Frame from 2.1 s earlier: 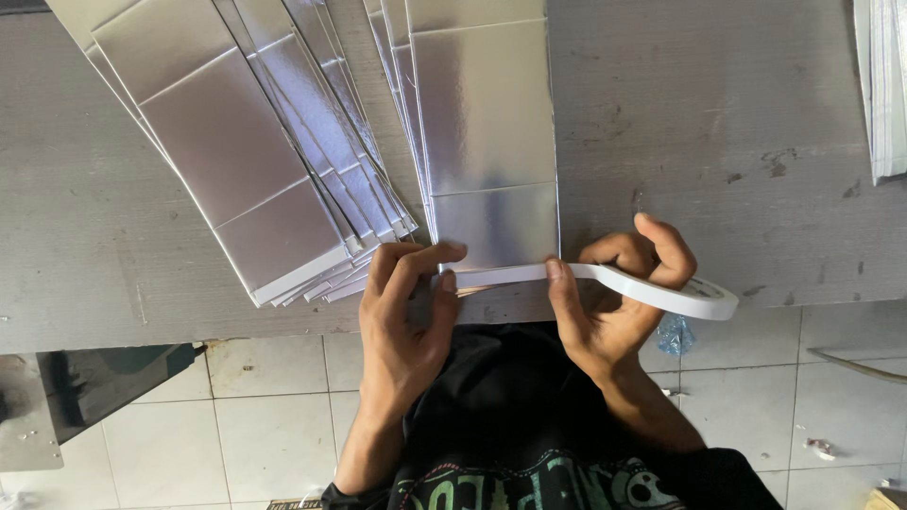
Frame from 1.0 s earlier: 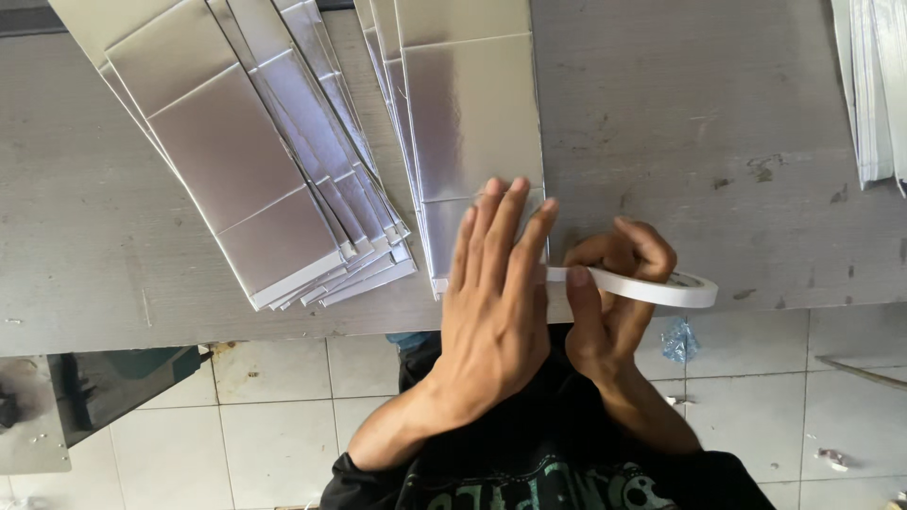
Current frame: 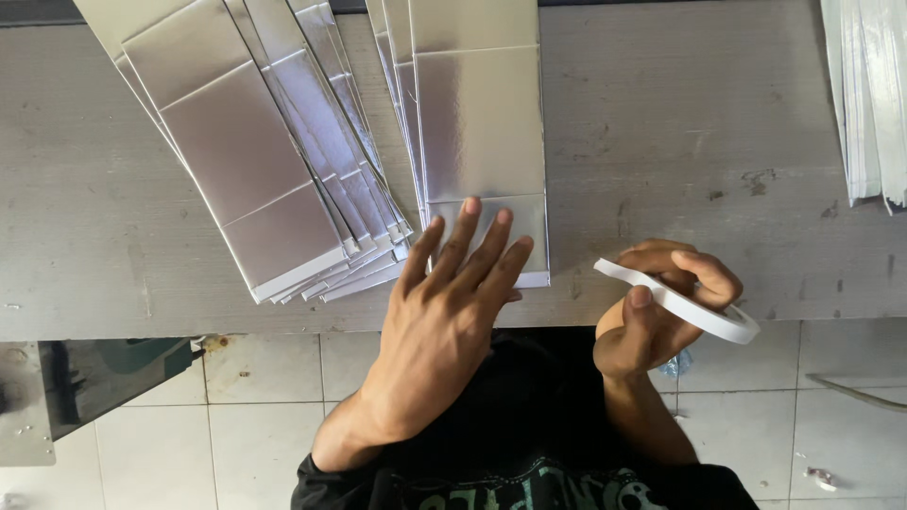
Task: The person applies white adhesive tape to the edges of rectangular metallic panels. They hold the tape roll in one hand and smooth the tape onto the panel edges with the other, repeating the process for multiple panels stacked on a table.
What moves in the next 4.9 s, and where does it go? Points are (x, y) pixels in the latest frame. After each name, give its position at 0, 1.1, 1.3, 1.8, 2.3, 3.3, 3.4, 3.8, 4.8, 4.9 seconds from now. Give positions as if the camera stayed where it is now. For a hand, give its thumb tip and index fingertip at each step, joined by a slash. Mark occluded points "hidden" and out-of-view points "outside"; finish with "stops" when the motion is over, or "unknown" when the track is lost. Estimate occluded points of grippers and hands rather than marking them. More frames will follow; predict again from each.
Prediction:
white tape roll: (694, 307) (655, 336) (621, 348) (563, 331) (540, 337) (548, 314) (552, 314) (554, 315) (637, 301) (636, 301)
creased silver panel: (476, 71) (208, 114) (213, 104) stops
left hand: (510, 285)/(524, 241) (273, 287)/(289, 268) (330, 275)/(308, 257) (452, 322)/(442, 293) (454, 349)/(449, 347) (407, 298)/(436, 267) (406, 299)/(436, 267) (433, 289)/(437, 268) stops
right hand: (642, 287)/(678, 261) (573, 331)/(614, 264) (540, 292)/(607, 276) (476, 328)/(516, 281) (495, 370)/(523, 274) (462, 289)/(493, 222) (463, 291)/(487, 238) (468, 288)/(499, 223) (533, 271)/(613, 226) (534, 270)/(615, 226)

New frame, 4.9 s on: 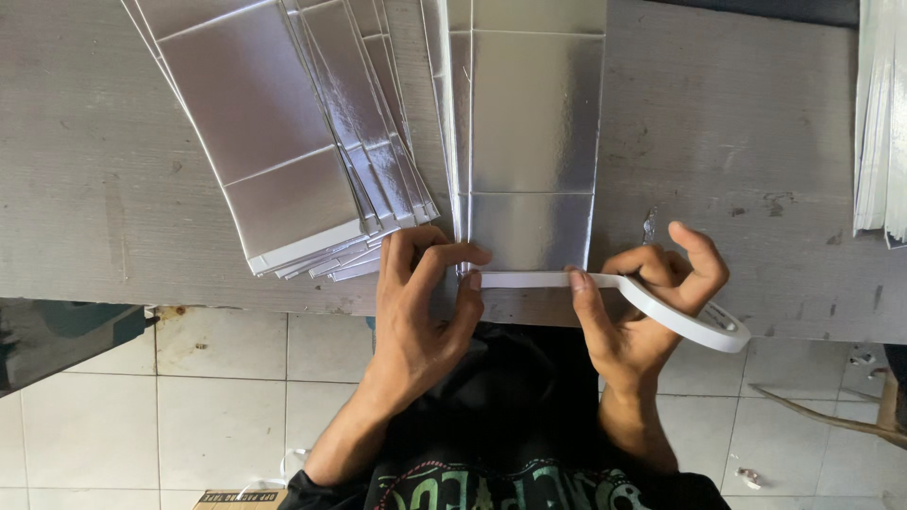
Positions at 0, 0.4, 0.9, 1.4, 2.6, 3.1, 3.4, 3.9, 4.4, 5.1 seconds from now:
white tape roll: (685, 312) (684, 317) (687, 314) (689, 312) (711, 335) (590, 325) (572, 323) (549, 324) (622, 319) (710, 313)
creased silver panel: (537, 54) (537, 54) (537, 54) (537, 54) outside (254, 39) (262, 38) stops
left hand: (468, 278)/(480, 257) (501, 276)/(481, 256) (464, 276)/(482, 265) (571, 268)/(605, 195) outside (353, 243)/(373, 220) (404, 280)/(415, 273) (449, 284)/(464, 251) (455, 288)/(472, 266) (464, 285)/(477, 251)
right hand: (575, 270)/(671, 234) (578, 272)/(660, 240) (576, 276)/(656, 234) (602, 277)/(660, 236) (623, 281)/(686, 266) (495, 289)/(522, 239) (477, 278)/(500, 236) (477, 271)/(475, 237) (537, 322)/(603, 205) (581, 271)/(700, 243)

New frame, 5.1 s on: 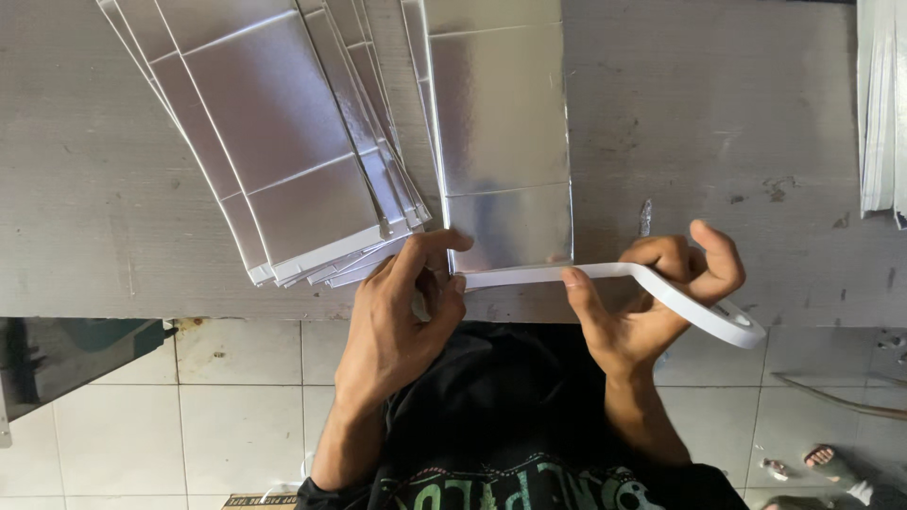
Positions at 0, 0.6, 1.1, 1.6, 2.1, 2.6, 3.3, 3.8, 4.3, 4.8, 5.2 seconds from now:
white tape roll: (699, 305) (695, 310) (711, 313) (747, 412) (750, 297) (743, 303) (604, 322) (585, 318) (590, 320) (677, 326) (713, 304)
creased silver panel: (496, 50) (496, 50) (496, 50) (496, 50) (496, 50) outside (216, 35) stops
left hand: (455, 286)/(465, 253) (510, 277)/(468, 243) (564, 271)/(569, 195) (566, 252)/(568, 180) (553, 286)/(565, 239) outside (399, 301)/(436, 255) (432, 277)/(458, 241) (449, 283)/(469, 256) stops
right hand: (569, 268)/(686, 234) (557, 265)/(676, 237) (638, 289)/(678, 243) (707, 387)/(735, 410) (697, 257)/(744, 249) (680, 253)/(732, 252) (508, 285)/(546, 244) (486, 279)/(523, 234) (492, 292)/(524, 234) (615, 313)/(677, 251) (633, 261)/(712, 225)

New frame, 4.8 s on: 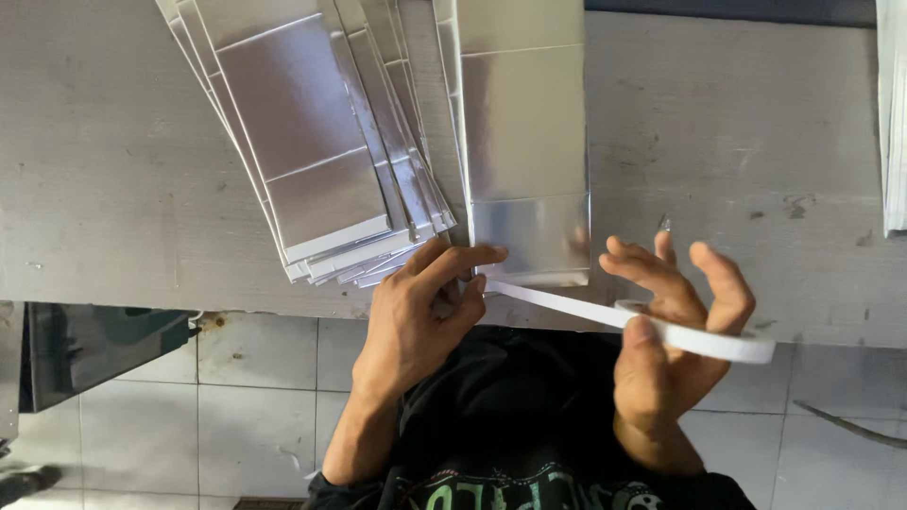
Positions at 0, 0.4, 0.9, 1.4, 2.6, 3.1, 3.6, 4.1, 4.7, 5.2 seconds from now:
white tape roll: (696, 331) (731, 313) (719, 316) (713, 319) (764, 309) (748, 306) (685, 327) (596, 318) (596, 315) (719, 307)
creased silver panel: (523, 68) (523, 68) (523, 68) (523, 68) (523, 68) (276, 50) (261, 58) stops
left hand: (474, 288)/(501, 260) (475, 283)/(501, 261) (476, 282)/(499, 259) (527, 291)/(566, 258) (548, 295)/(558, 226) (206, 353)/(214, 242) (362, 249)/(349, 215) (440, 288)/(470, 238) (464, 286)/(483, 253) (465, 284)/(489, 254)
right hand: (635, 318)/(697, 260) (653, 270)/(731, 238) (581, 269)/(670, 265) (582, 268)/(713, 255) (702, 264)/(760, 256) (689, 266)/(742, 256) (604, 289)/(658, 266) (502, 280)/(544, 246) (497, 277)/(541, 232) (645, 269)/(698, 233)

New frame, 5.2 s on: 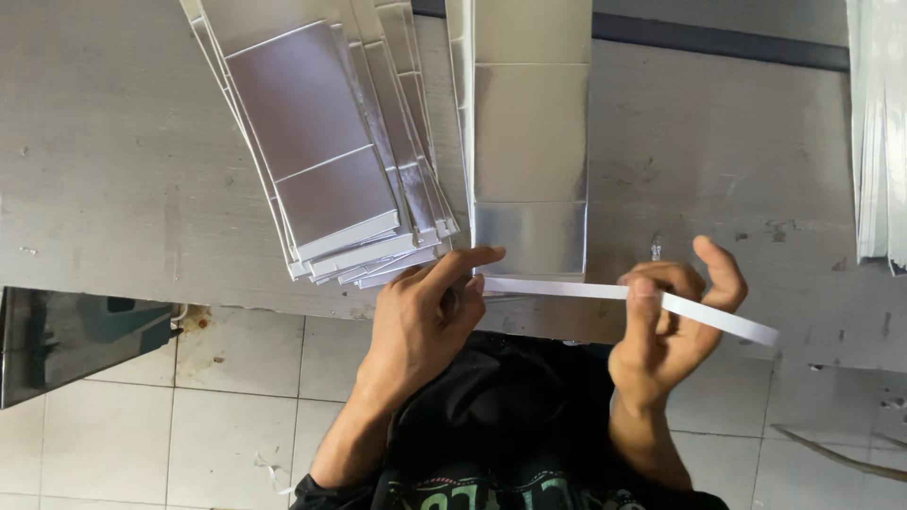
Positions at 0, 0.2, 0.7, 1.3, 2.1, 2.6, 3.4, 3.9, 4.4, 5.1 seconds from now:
white tape roll: (716, 317) (700, 326) (694, 335) (697, 334) (733, 426) (737, 316) (734, 322) (709, 334) (642, 334) (732, 314)
creased silver panel: (531, 81) (531, 81) (531, 81) (531, 81) (531, 81) (531, 81) (93, 39) (309, 54) stops
left hand: (473, 287)/(498, 258) (475, 286)/(499, 258) (475, 285)/(497, 257) (491, 277)/(504, 254) (580, 268)/(590, 202) (528, 273)/(578, 238) (15, 271)/outside (378, 245)/(370, 215) (509, 293)/(498, 261) (495, 295)/(509, 288)
right hand: (646, 279)/(697, 247) (602, 282)/(694, 262) (577, 278)/(686, 269) (579, 275)/(687, 268) (687, 410)/(709, 424) (673, 275)/(718, 271) (668, 281)/(710, 274) (641, 289)/(688, 280) (556, 297)/(597, 276) (675, 278)/(719, 272)

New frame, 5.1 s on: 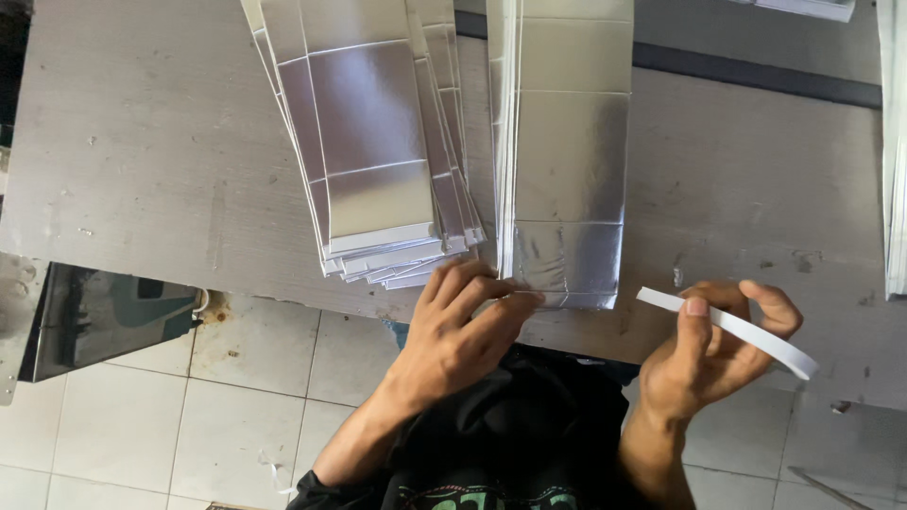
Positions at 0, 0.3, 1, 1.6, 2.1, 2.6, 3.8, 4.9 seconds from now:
white tape roll: (755, 337) (762, 336) (764, 336) (762, 335) (762, 336) (763, 336) (746, 353) (660, 328)
creased silver panel: (572, 106) (572, 106) (542, 116) (576, 135) (535, 93) (567, 123) (565, 100) (565, 100)
left hand: (521, 303)/(534, 296) (562, 307)/(577, 258) (425, 286)/(370, 242) (452, 293)/(435, 257) (454, 308)/(414, 259) (516, 321)/(533, 267) (536, 313)/(498, 234) (514, 314)/(536, 281)
right hand: (699, 298)/(744, 295) (710, 298)/(751, 294) (705, 300)/(750, 294) (701, 300)/(745, 294) (703, 300)/(743, 293) (701, 299)/(746, 295) (672, 313)/(718, 305) (569, 292)/(596, 260)

